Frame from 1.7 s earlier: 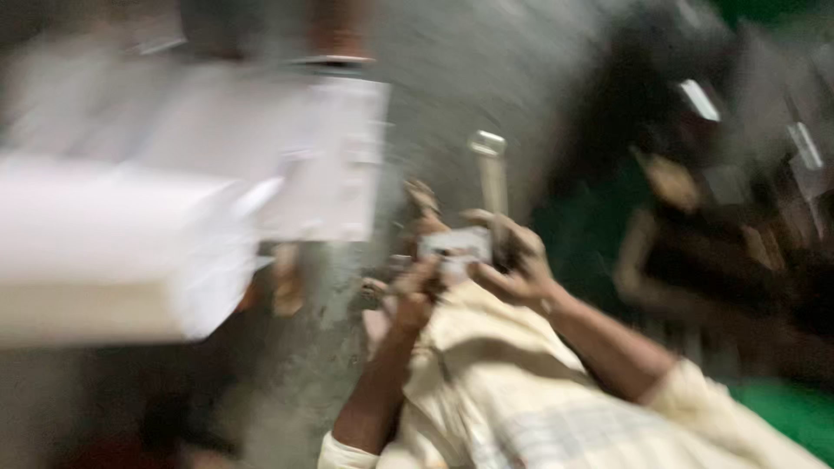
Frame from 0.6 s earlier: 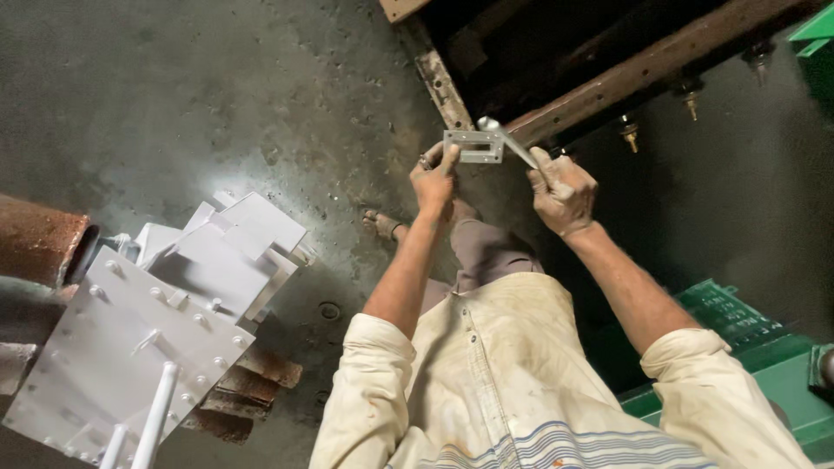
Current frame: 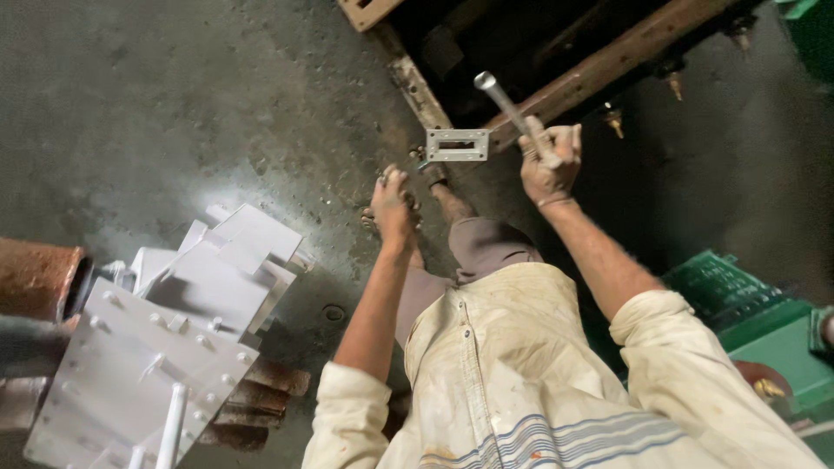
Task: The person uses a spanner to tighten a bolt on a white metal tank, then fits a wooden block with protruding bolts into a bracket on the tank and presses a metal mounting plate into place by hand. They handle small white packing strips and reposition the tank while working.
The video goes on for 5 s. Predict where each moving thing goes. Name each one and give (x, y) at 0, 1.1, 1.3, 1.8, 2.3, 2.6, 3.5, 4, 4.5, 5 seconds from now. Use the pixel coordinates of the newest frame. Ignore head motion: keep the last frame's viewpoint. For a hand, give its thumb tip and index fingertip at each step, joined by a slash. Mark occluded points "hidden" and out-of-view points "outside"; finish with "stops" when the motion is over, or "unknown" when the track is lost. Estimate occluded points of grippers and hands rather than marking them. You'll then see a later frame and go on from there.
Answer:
long steel ring spanner: (515, 117) (522, 169) (474, 208) (540, 339) (644, 457) (647, 458) (614, 434) (612, 442) (621, 444) (621, 444)
small glass strip: hidden (449, 254) (483, 254) hidden hidden hidden hidden hidden hidden hidden
left hand: (396, 158)/(401, 151) (444, 228)/(447, 233) (483, 248)/(483, 252) (576, 404)/(577, 397) (494, 356)/(489, 346) (516, 384)/(510, 373) (497, 403)/(491, 404) (516, 413)/(512, 421) (502, 411)/(503, 424) (496, 428)/(494, 440)
right hand: (507, 121)/(516, 92) (552, 168)/(549, 173) (528, 252)/(536, 246) (567, 415)/(572, 402) outside outside outside outside (673, 468)/outside (669, 463)/(677, 466)

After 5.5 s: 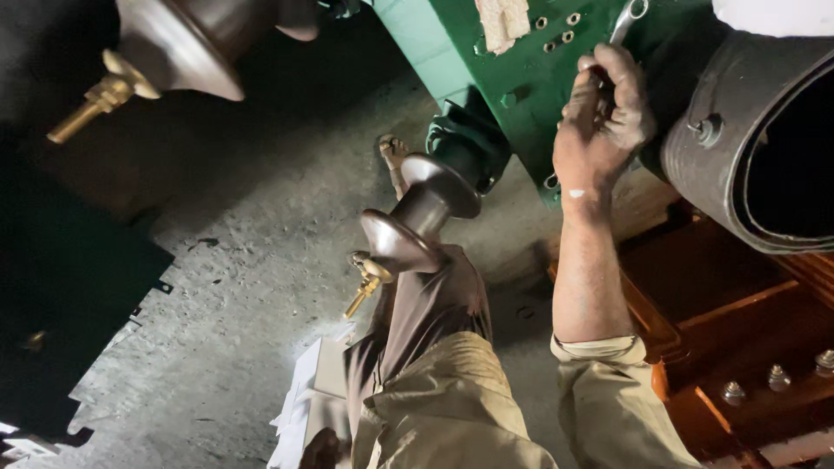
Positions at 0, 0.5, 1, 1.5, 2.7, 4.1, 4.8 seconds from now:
left hand: (331, 411)/(341, 403) (339, 415)/(341, 407) (315, 419)/(309, 408) outside/(250, 461) outside outside outside
right hand: (589, 71)/(591, 51) (388, 396)/(370, 375) (354, 331)/(353, 307) outside outside outside outside

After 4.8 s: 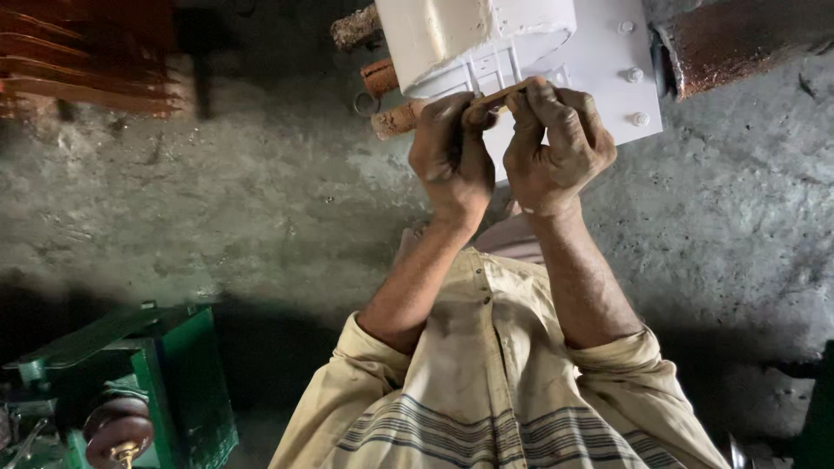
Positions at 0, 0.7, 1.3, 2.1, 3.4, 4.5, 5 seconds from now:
slotted brown cork gasket: (502, 94) (504, 95) (500, 91) (475, 116) (445, 94) (447, 101) (449, 89)
left hand: (471, 109)/(474, 100) (471, 111)/(471, 96) (468, 106)/(469, 93) (459, 127)/(449, 106) (433, 117)/(430, 116) (419, 120)/(427, 116) (440, 120)/(435, 118)
right hand: (518, 90)/(533, 84) (506, 89)/(525, 77) (492, 115)/(516, 86) (498, 128)/(520, 114) (459, 126)/(490, 117) (446, 137)/(463, 124) (445, 121)/(443, 118)

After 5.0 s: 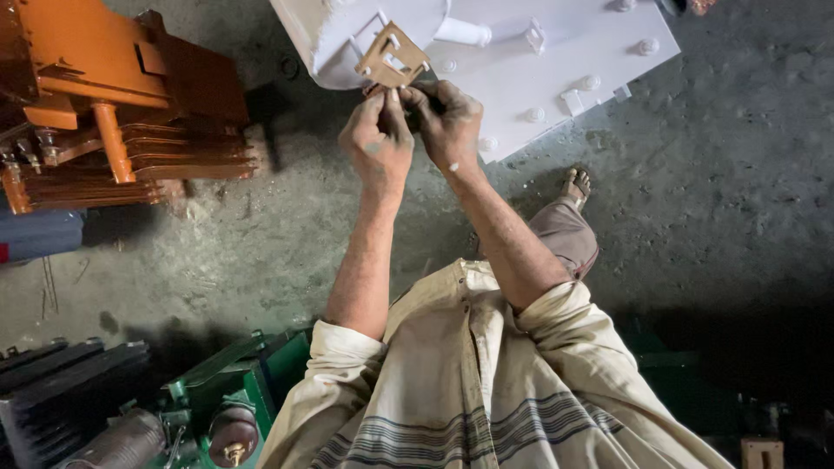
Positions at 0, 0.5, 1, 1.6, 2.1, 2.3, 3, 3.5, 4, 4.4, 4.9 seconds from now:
slotted brown cork gasket: (392, 57) (408, 91) (406, 102) (395, 84) (391, 84) (394, 65) (408, 60) (412, 57) (391, 46) (393, 44) (385, 39)
left hand: (391, 89)/(388, 88) (403, 106)/(399, 104) (396, 107)/(394, 98) (423, 83)/(416, 104) (416, 69)/(410, 76) (403, 81)/(400, 94) (383, 85)/(371, 74) (372, 65)/(365, 77) (372, 35)/(353, 66) (392, 29)/(367, 82) (356, 39)/(345, 95)
right hand: (407, 91)/(408, 91) (429, 106)/(426, 109) (433, 107)/(435, 111) (440, 87)/(438, 76) (424, 68)/(432, 63) (440, 63)/(454, 63) (411, 71)/(416, 73) (423, 68)/(439, 81) (436, 52)/(441, 40) (419, 44)/(433, 56) (421, 48)/(432, 61)

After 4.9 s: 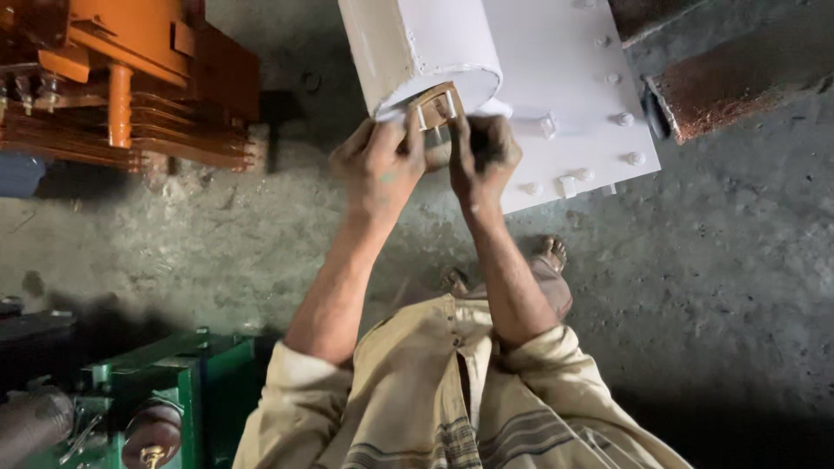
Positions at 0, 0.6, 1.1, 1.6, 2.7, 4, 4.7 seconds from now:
slotted brown cork gasket: (435, 106) (437, 106) (433, 103) (429, 104) (430, 122) (418, 122) (428, 124)
left hand: (419, 106)/(397, 147) (417, 109)/(394, 148) (415, 109)/(388, 145) (407, 111)/(387, 147) (426, 136)/(411, 164) (444, 134)/(429, 168) (453, 154)/(443, 156)
right hand: (461, 119)/(467, 131) (442, 118)/(451, 140) (431, 112)/(447, 138) (425, 114)/(431, 107) (453, 143)/(460, 156) (456, 134)/(472, 152) (463, 133)/(483, 142)

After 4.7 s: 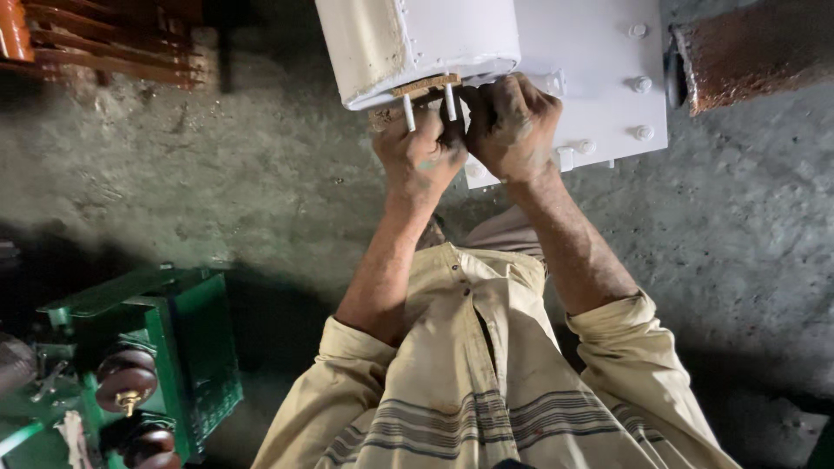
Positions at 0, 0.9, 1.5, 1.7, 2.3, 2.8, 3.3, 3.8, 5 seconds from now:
small glass strip: hidden hidden (438, 120) (412, 114) hidden hidden hidden hidden hidden
left hand: (451, 117)/(440, 122) (440, 88)/(411, 130) (430, 103)/(409, 143) (427, 128)/(414, 155) (479, 115)/(495, 87) (448, 190)/(461, 144) (442, 289)/(457, 296) (429, 335)/(434, 336) (283, 416)/(287, 404)
right hand: (466, 93)/(489, 108) (447, 80)/(456, 116) (477, 82)/(490, 106) (459, 71)/(498, 102) (491, 73)/(519, 90) (521, 216)/(538, 234) (476, 313)/(495, 309) (411, 401)/(421, 403) (93, 411)/(85, 416)

